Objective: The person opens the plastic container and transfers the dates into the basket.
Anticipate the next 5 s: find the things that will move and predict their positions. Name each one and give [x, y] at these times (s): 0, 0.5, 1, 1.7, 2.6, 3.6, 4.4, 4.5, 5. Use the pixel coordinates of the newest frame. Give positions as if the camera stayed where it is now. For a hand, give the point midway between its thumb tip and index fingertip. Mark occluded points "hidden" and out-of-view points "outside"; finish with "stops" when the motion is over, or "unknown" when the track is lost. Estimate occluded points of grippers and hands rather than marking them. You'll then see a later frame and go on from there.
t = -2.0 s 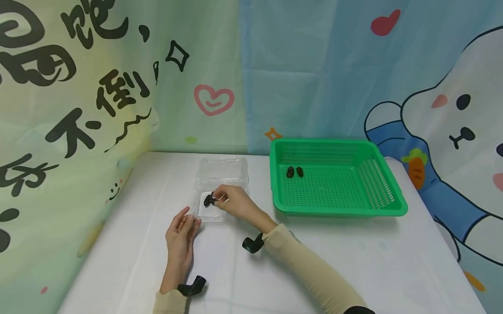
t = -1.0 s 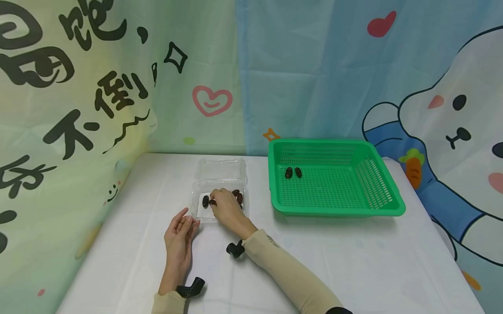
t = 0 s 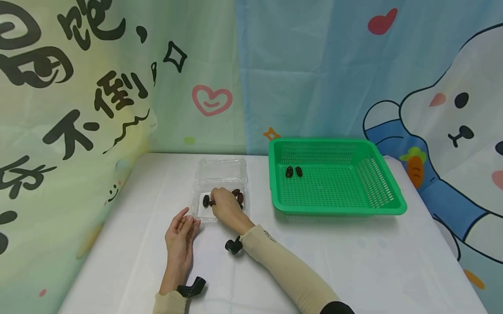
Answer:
dark brown date: [212, 203] [212, 201] [211, 198] [219, 182] [266, 157] [298, 165] [310, 171] stops
right hand: [221, 201] [220, 199] [218, 197] [226, 181] [272, 155] [302, 161] [315, 168] stops

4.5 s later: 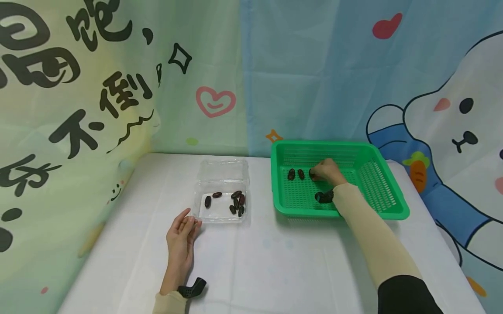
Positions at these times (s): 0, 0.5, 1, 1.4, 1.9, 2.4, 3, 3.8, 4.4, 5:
right hand: [316, 172] [315, 173] [308, 163] [291, 161] [271, 170] [250, 186] [239, 195] [237, 197] stops

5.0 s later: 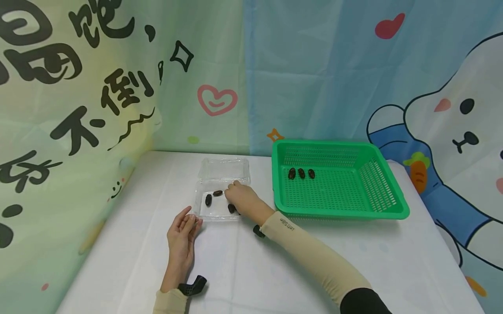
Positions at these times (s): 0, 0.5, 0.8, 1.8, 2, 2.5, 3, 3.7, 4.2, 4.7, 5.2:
dark brown date: hidden hidden [228, 188] [229, 183] [236, 175] [265, 162] [302, 155] [318, 168] [322, 174] stops
right hand: [240, 198] [238, 194] [237, 192] [236, 176] [243, 169] [271, 156] [309, 150] [322, 162] [323, 169] [325, 167] [316, 156]

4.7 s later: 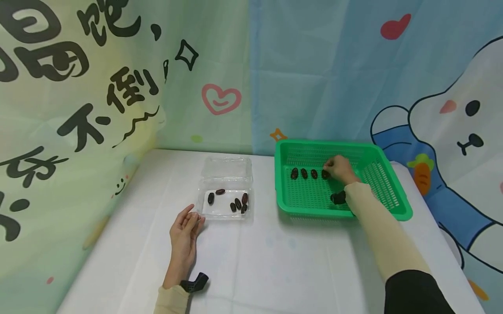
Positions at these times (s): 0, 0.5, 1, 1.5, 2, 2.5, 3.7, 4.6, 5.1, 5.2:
right hand: [327, 168] [318, 156] [297, 159] [269, 173] [241, 189] [226, 196] [216, 197] [210, 200] stops

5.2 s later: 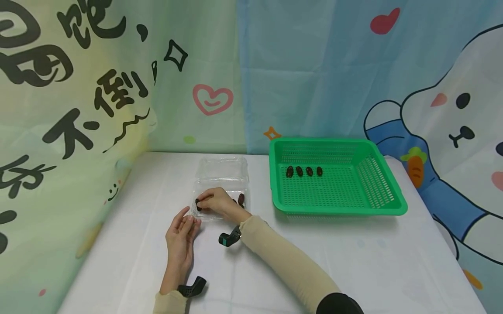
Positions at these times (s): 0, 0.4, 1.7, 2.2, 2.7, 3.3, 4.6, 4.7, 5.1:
dark brown date: [199, 205] [201, 199] [266, 160] [286, 173] [291, 180] stops
right hand: [205, 202] [210, 196] [276, 161] [291, 169] [296, 174] [297, 173] [276, 167] [271, 168] [254, 180]

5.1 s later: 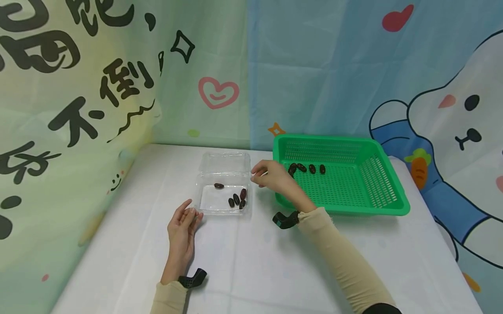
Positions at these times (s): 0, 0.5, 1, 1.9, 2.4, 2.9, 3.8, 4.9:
dark brown date: [219, 186] [219, 186] [219, 186] [219, 192] [218, 192] [221, 188] [235, 178] [295, 171]
right hand: [257, 175] [236, 182] [225, 185] [226, 192] [223, 194] [222, 190] [242, 174] [300, 165]

